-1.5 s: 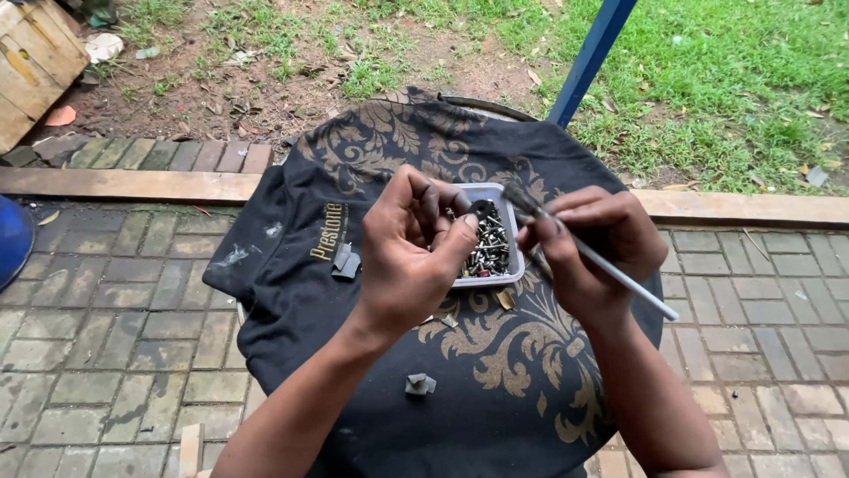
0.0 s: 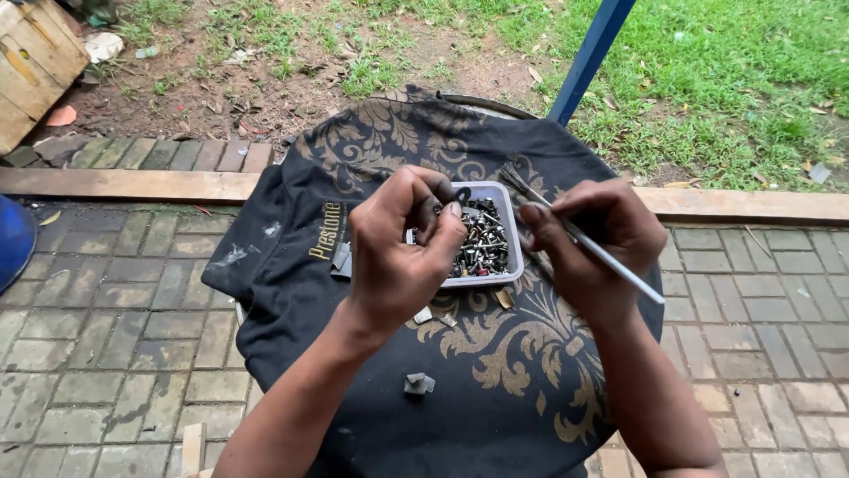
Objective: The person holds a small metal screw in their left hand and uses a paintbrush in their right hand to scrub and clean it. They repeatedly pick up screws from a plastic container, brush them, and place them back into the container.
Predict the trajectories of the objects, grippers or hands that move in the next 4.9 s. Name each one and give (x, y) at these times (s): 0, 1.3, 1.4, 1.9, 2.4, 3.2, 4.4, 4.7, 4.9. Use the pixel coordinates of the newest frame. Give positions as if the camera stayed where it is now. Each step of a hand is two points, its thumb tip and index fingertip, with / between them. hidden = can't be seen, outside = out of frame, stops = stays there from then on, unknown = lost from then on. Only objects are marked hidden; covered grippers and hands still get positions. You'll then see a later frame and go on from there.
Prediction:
thin silver-handled paintbrush: (582, 238) (544, 244) (550, 234) (535, 245) (534, 244) (544, 239) (535, 247) (533, 248) (546, 245)
small dark metal washer: (462, 195) (446, 193) stops
left hand: (445, 204)/(421, 238) (438, 198)/(405, 212) (437, 197)/(401, 211) (430, 194)/(396, 208) (433, 197)/(405, 210) (436, 198)/(407, 211) (440, 194)/(392, 200) stops
right hand: (525, 208)/(553, 213) (533, 249)/(552, 250) (533, 235)/(553, 239) (523, 248)/(537, 251) (522, 245)/(536, 249) (535, 239)/(550, 245) (521, 253)/(537, 256) (517, 257)/(533, 258) (524, 250)/(544, 251)

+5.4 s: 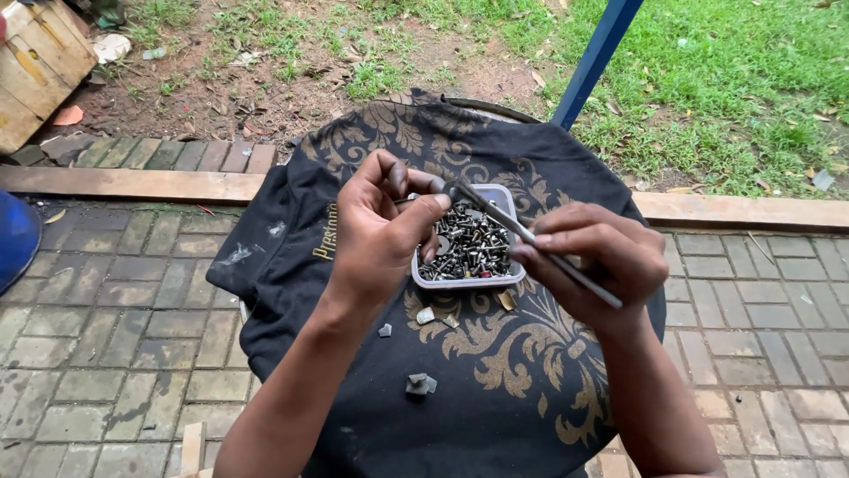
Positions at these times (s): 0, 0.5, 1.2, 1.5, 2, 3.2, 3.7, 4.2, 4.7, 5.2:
thin silver-handled paintbrush: (537, 243) (561, 222) (570, 211) (571, 213) (571, 224) (569, 224) (584, 230) (576, 235) (584, 239) (583, 240)
small dark metal washer: (451, 193) (479, 228) (484, 247) (472, 235) (473, 226) hidden (476, 217) (480, 217) (476, 208) (474, 213)
left hand: (444, 194)/(399, 192) (470, 232)/(475, 162) (470, 254)/(490, 166) (457, 242)/(492, 167) (461, 236)/(483, 171) (490, 256)/(491, 147) (465, 224)/(456, 176) (465, 226)/(450, 192) (458, 215)/(440, 190) (458, 219)/(439, 198)
right hand: (522, 249)/(540, 249) (536, 222)/(567, 224) (555, 213)/(585, 215) (549, 218)/(587, 222) (547, 226)/(584, 231) (545, 222)/(577, 223) (557, 226)/(593, 232) (548, 228)/(583, 238) (556, 227)/(593, 242) (557, 231)/(591, 244)

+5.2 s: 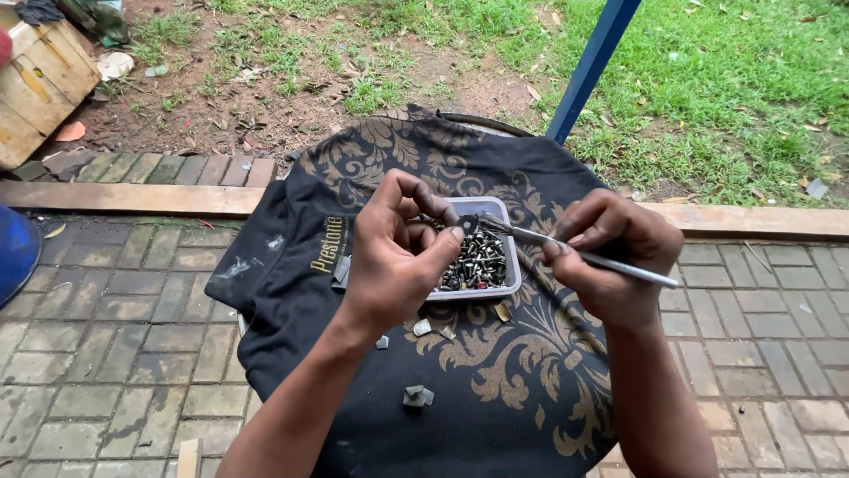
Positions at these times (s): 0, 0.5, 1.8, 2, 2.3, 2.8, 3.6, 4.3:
right hand: (548, 242)/(580, 254) (539, 244)/(573, 256) (541, 237)/(577, 254) (531, 248)/(566, 260) (527, 248)/(564, 262) (539, 240)/(572, 260) (551, 230)/(584, 251) (533, 244)/(569, 259)

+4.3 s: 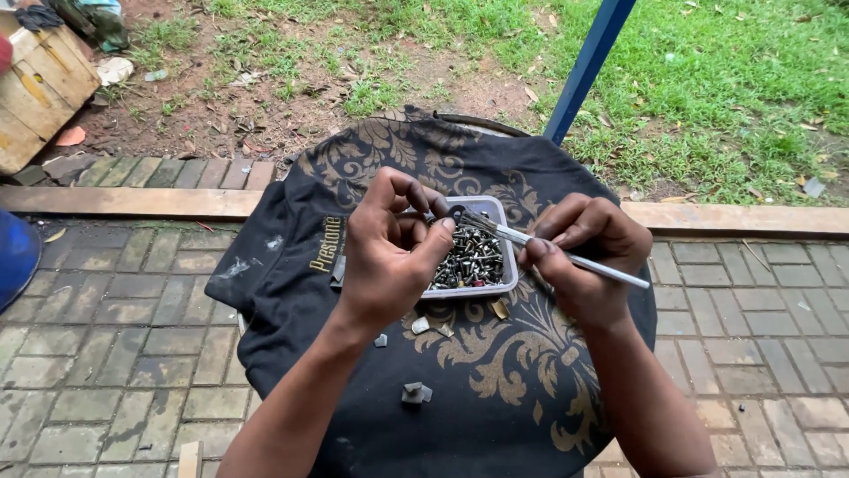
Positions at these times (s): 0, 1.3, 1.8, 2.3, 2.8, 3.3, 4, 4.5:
thin silver-handled paintbrush: (552, 250) (546, 253) (556, 254) (577, 247) (571, 253) (568, 236) (557, 267) (556, 289)
small dark metal washer: (456, 214) (454, 213) (457, 223) (468, 222) (465, 220) (465, 214) (471, 220) (475, 224)
left hand: (444, 221)/(425, 212) (444, 223)/(449, 187) (449, 217)/(445, 228) (455, 234)/(450, 261) (450, 224)/(422, 208) (460, 226)/(472, 194) (462, 230)/(473, 203) (463, 229)/(481, 216)
right hand: (526, 239)/(562, 253) (517, 237)/(550, 257) (529, 241)/(566, 260) (552, 231)/(584, 251) (554, 245)/(588, 251) (562, 225)/(583, 240) (544, 260)/(574, 275) (533, 276)/(571, 297)

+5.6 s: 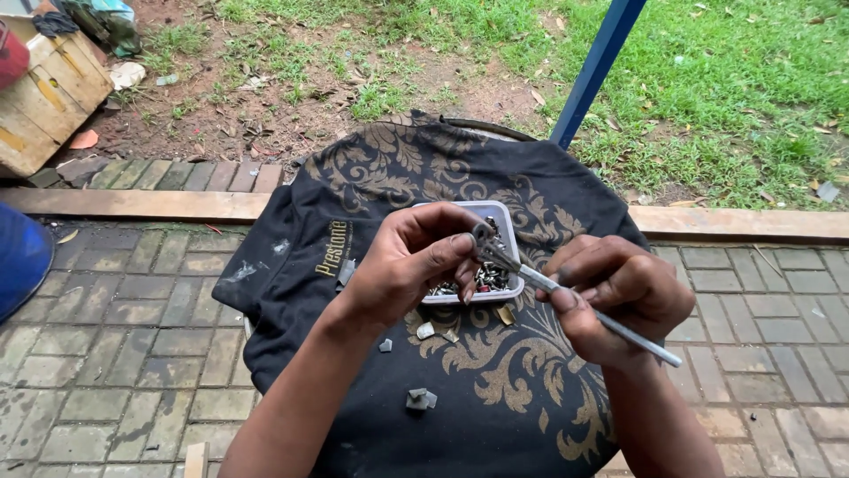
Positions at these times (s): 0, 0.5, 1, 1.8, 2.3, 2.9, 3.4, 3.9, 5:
thin silver-handled paintbrush: (577, 303) (568, 292) (565, 288) (562, 291) (566, 291) (573, 295) (571, 308) (571, 315) (579, 289)
left hand: (470, 244)/(481, 234) (469, 245)/(477, 230) (462, 241)/(475, 232) (461, 244)/(469, 243) (458, 244)/(470, 247) (463, 250)/(477, 250) (461, 245)/(474, 247) (468, 246)/(469, 260) (461, 238)/(451, 262)
right hand: (553, 286)/(603, 304) (546, 278)/(591, 295) (548, 275)/(587, 290) (542, 280)/(585, 289) (549, 280)/(589, 294) (546, 278)/(595, 295) (544, 290)/(594, 310) (539, 298)/(594, 315) (546, 278)/(593, 293)

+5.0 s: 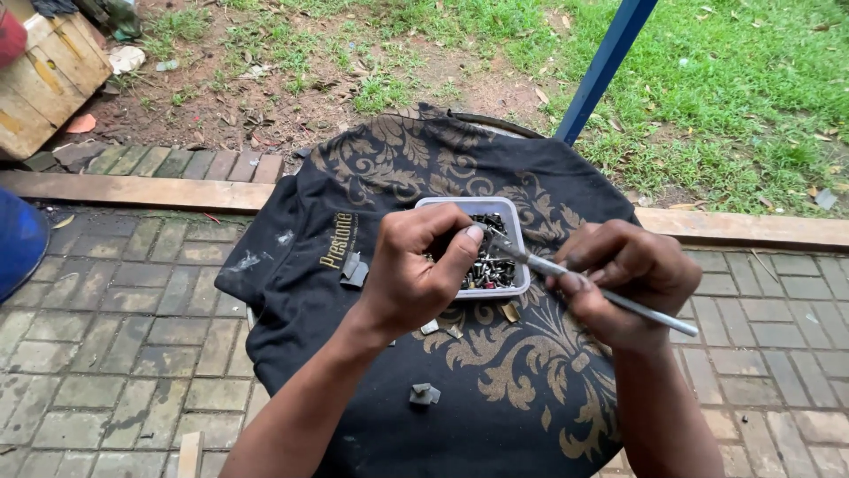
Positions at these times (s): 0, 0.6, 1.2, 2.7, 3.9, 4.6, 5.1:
thin silver-handled paintbrush: (593, 285) (589, 278) (580, 278) (610, 256) (606, 312) (582, 314) (582, 340)
left hand: (476, 230)/(464, 255) (469, 223)/(472, 258) (467, 217)/(475, 252) (484, 225)/(492, 249) (494, 231)/(498, 252) (482, 234)/(489, 263) (482, 235)/(484, 267)
right hand: (560, 274)/(607, 290) (555, 265)/(598, 280) (545, 267)/(585, 281) (532, 248)/(546, 244) (519, 259)/(537, 267) (516, 264)/(534, 258) (499, 293)/(502, 299)

